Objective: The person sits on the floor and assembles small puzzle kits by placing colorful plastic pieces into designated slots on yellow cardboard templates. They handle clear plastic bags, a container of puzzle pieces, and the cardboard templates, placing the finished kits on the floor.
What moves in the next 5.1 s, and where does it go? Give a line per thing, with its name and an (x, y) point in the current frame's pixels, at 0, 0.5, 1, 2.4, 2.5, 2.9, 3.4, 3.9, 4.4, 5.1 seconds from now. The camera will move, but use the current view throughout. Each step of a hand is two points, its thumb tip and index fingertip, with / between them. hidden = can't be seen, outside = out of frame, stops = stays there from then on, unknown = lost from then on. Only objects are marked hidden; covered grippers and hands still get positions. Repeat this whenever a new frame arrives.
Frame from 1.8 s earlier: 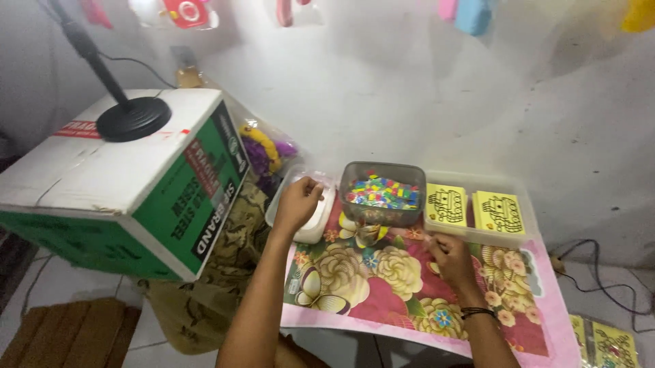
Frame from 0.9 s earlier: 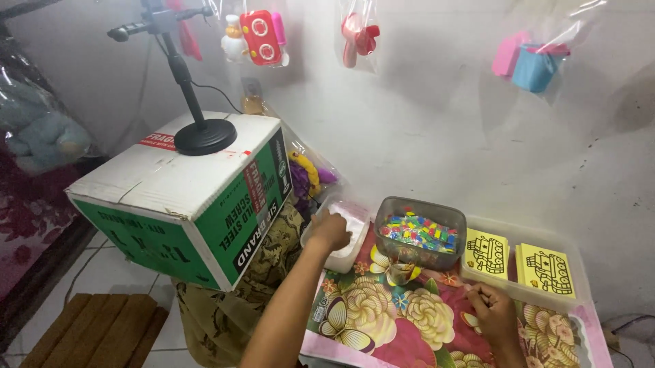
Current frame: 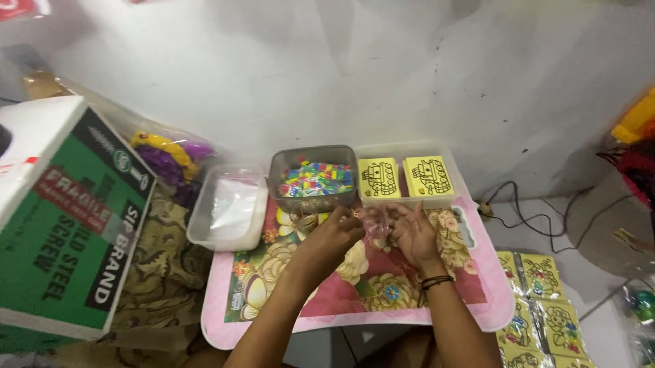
clear plastic bag: (377, 225) (374, 227) (364, 232) (369, 232) stops
left hand: (336, 238)/(357, 238) (341, 238)/(366, 233) (344, 234)/(343, 217) (348, 230)/(350, 240) (347, 230)/(350, 239) (344, 230)/(348, 240) (342, 229)/(347, 240) (336, 225)/(341, 238) (342, 225)/(350, 234) (344, 225)/(351, 236)
right hand: (422, 200)/(384, 202) (376, 223)/(380, 202) (389, 214)/(393, 200) (403, 209)/(401, 232) (403, 206)/(402, 233) (403, 210)/(392, 238) (408, 210)/(400, 239) (426, 204)/(414, 216) (395, 193)/(408, 190) (388, 190)/(403, 185)

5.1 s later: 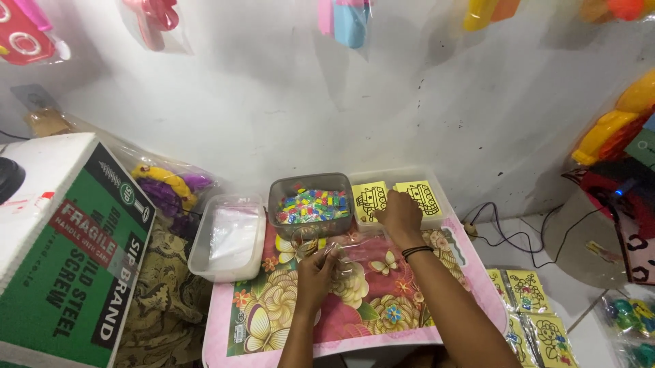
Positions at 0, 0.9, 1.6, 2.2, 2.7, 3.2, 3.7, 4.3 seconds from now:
yellow card with ship drawing: (370, 201) (408, 196) (410, 238) (407, 234) (408, 234) (404, 239) (401, 241) (409, 236)
left hand: (337, 251)/(344, 262) (331, 250)/(339, 261) (332, 251)/(337, 262) (333, 252)/(339, 263) (334, 252)/(339, 263) (337, 252)/(341, 262) (345, 265)/(347, 256) (344, 262)/(344, 255)
right hand: (377, 215)/(390, 209) (415, 209)/(436, 184) (421, 245)/(441, 227) (414, 241)/(442, 224) (416, 244)/(436, 224) (418, 245)/(431, 224) (415, 245)/(427, 220) (423, 243)/(437, 221)

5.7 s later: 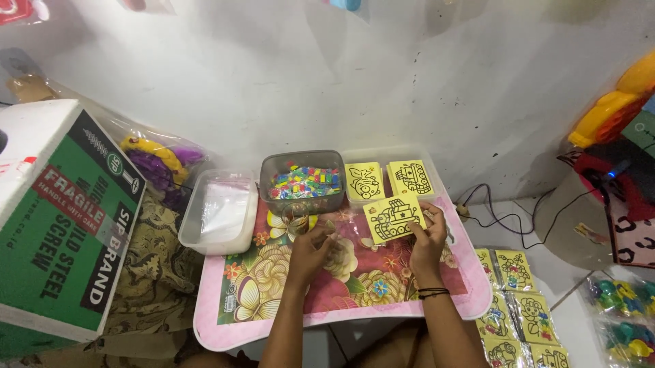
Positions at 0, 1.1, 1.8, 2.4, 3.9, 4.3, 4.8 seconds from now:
yellow card with ship drawing: (394, 218) (379, 220) (366, 223) (354, 232) (340, 240) (339, 240) (342, 235)
right hand: (413, 221)/(423, 204) (392, 218)/(405, 202) (387, 223)/(392, 211) (382, 230)/(381, 225) (371, 239)/(369, 239) (373, 238)/(368, 237) (385, 229)/(381, 233)

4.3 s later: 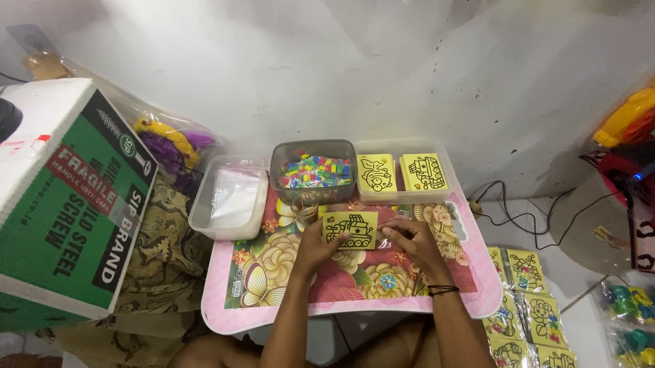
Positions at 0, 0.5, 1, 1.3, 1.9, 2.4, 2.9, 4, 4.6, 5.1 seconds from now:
yellow card with ship drawing: (349, 230) (352, 225) (361, 222) (356, 226) stops
strip of colorful plastic pieces: hidden hidden hidden hidden hidden hidden hidden (328, 165) (433, 185) (413, 214)
left hand: (351, 236)/(344, 234) (351, 233)/(347, 227) (346, 230)/(347, 222) (345, 219)/(345, 237) stops
right hand: (384, 230)/(379, 229) (397, 222)/(393, 225) (407, 213)/(397, 217) (404, 215)/(394, 225) (407, 212)/(397, 225) (410, 214)/(397, 226) (442, 205)/(432, 217) (338, 174)/(339, 178) (433, 191)/(437, 173) (423, 217)/(419, 205)

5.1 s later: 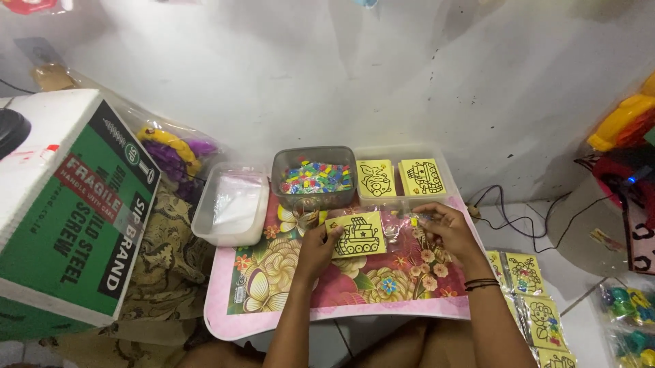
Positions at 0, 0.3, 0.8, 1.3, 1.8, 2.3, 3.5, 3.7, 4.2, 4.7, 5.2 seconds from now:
clear plastic bag: (369, 233) (370, 232) (371, 231) (375, 236) (371, 237) (378, 248) (376, 251) (376, 252) (376, 248) stops
yellow card with ship drawing: (355, 235) (356, 234) (356, 234) (361, 239) (359, 240) (367, 250) (364, 253) (365, 254) (366, 248) stops
strip of colorful plastic pieces: (413, 221) (406, 228) (407, 226) (386, 231) (367, 238) (364, 233) (356, 237) (356, 237) (361, 233) stops
left hand: (344, 225)/(338, 248) (344, 224)/(338, 248) (343, 220)/(334, 247) (351, 229)/(346, 251) (345, 228)/(348, 247) (358, 239)/(343, 258) (360, 244)/(338, 257) (362, 245)/(341, 258) (356, 242)/(354, 246) (361, 242)/(353, 252) (357, 241)/(349, 253)
right hand: (423, 223)/(418, 211) (417, 227)/(413, 217) (423, 224)/(417, 214) (397, 230)/(402, 211) (381, 240)/(379, 214) (377, 230)/(377, 238) (373, 240)/(382, 243) (372, 237)/(380, 241) (376, 238)/(375, 239) (378, 236)/(378, 237) (376, 241)/(378, 240)

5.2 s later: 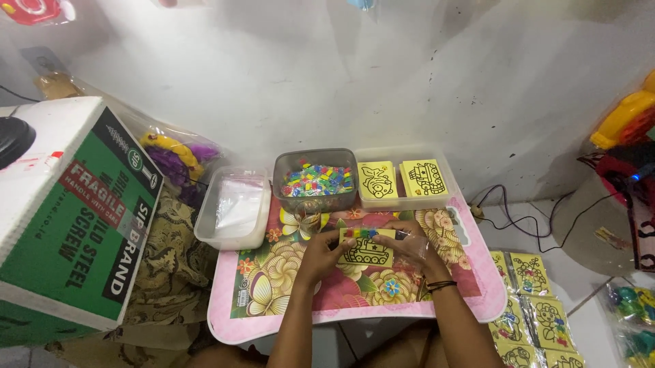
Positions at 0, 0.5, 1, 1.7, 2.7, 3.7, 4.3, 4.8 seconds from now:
clear plastic bag: (377, 246) (378, 245) (379, 246) (381, 248) (374, 238) (372, 234) (371, 232) (366, 227)
yellow card with ship drawing: (366, 247) (368, 246) (368, 247) (369, 251) (365, 239) (361, 236) (361, 234) (356, 230)
strip of colorful plastic pieces: (360, 234) (362, 233) (361, 233) (360, 235) (355, 226) (351, 223) (351, 221) (346, 217)
left hand: (357, 242)/(349, 254) (359, 243)/(346, 256) (355, 236)/(342, 256) (359, 246)/(339, 262) (351, 233)/(343, 254) (345, 228)/(346, 248) (346, 226)/(341, 251) (339, 226)/(343, 232)
right hand: (376, 241)/(378, 240) (377, 239)/(379, 237) (377, 236)/(378, 236) (373, 237)/(377, 236) (401, 216)/(392, 222) (412, 212)/(407, 215) (410, 210)/(404, 215) (419, 199)/(412, 207)

